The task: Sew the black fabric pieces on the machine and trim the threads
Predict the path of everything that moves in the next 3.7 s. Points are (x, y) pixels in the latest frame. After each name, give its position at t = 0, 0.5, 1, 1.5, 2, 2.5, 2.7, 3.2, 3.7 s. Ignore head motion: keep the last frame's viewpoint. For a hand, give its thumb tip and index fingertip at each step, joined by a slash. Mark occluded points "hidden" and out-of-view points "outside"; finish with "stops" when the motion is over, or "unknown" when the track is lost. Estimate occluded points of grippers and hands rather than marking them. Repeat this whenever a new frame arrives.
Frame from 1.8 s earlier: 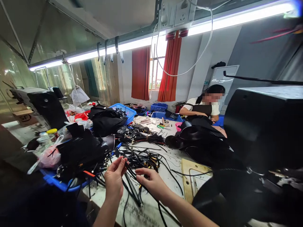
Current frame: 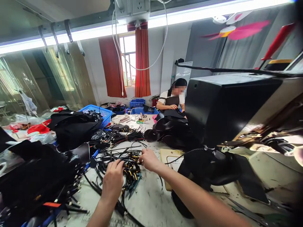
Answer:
black fabric piece: (200, 173) (200, 173) (214, 178) (201, 176) stops
short black strap: hidden (180, 165) (214, 155) hidden hidden hidden hidden hidden hidden
left hand: (121, 166)/(124, 161) (170, 164)/(177, 164) (211, 156)/(207, 154) (208, 157)/(205, 156) (216, 155)/(208, 154) (212, 155)/(203, 152) (214, 156)/(207, 154) stops
right hand: (139, 162)/(140, 161) (194, 175)/(188, 166) (240, 158)/(233, 162) (236, 173)/(228, 166) (238, 171)/(225, 168) (244, 171)/(226, 169) (244, 173)/(224, 169) (242, 173)/(224, 168) (243, 171)/(227, 166)

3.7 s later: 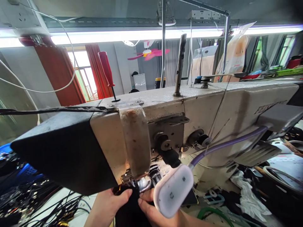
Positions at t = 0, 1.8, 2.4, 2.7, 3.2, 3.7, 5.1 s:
black fabric piece: (132, 213) (131, 218) (129, 226) (129, 226) outside outside (134, 216)
black strap with metal tip: hidden hidden outside outside (100, 222) (110, 210) hidden
left hand: (132, 187)/(132, 182) (119, 182)/(118, 187) outside outside outside/(102, 220) (104, 218)/(107, 215) (126, 186)/(126, 187)
right hand: (147, 206)/(137, 203) (146, 198)/(138, 194) (138, 202)/(136, 202) (139, 200)/(137, 201) (144, 199)/(138, 199) (145, 200)/(138, 197) (150, 194)/(144, 194)

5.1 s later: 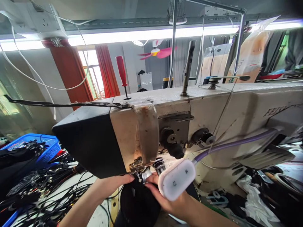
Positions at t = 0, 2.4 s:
black fabric piece: (137, 205) (146, 199)
left hand: (132, 177)/(131, 178) (130, 183)/(135, 185)
right hand: (154, 186)/(148, 186) (150, 184)/(149, 176)

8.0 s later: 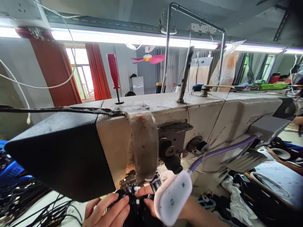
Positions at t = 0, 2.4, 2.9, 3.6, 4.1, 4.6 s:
black fabric piece: (137, 213) hidden outside (140, 223) outside outside
right hand: (144, 208)/(143, 210) (207, 198)/(195, 194) (147, 171)/(148, 169) (211, 216)/(205, 210) outside (146, 220)/(139, 219)

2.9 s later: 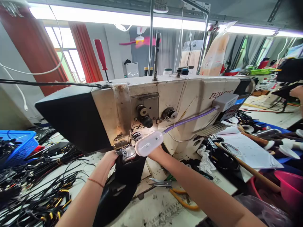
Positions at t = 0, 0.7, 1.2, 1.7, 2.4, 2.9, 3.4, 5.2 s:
black fabric piece: (122, 186) (132, 171) (124, 176) (123, 176) (124, 171) (124, 171) (125, 168) (132, 168)
right hand: (139, 145)/(140, 144) (183, 168)/(180, 166) (132, 182)/(133, 182) (136, 169)/(131, 169) (133, 166)/(130, 165) unknown

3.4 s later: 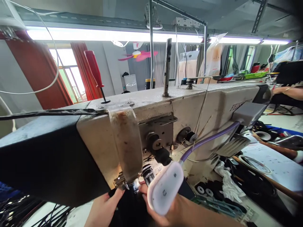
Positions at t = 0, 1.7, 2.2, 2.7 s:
black fabric piece: (130, 211) (139, 208) (138, 208) (133, 221)
right hand: (149, 200)/(144, 203) (143, 173)/(139, 171) (144, 172)/(138, 174) (155, 178)/(148, 182)

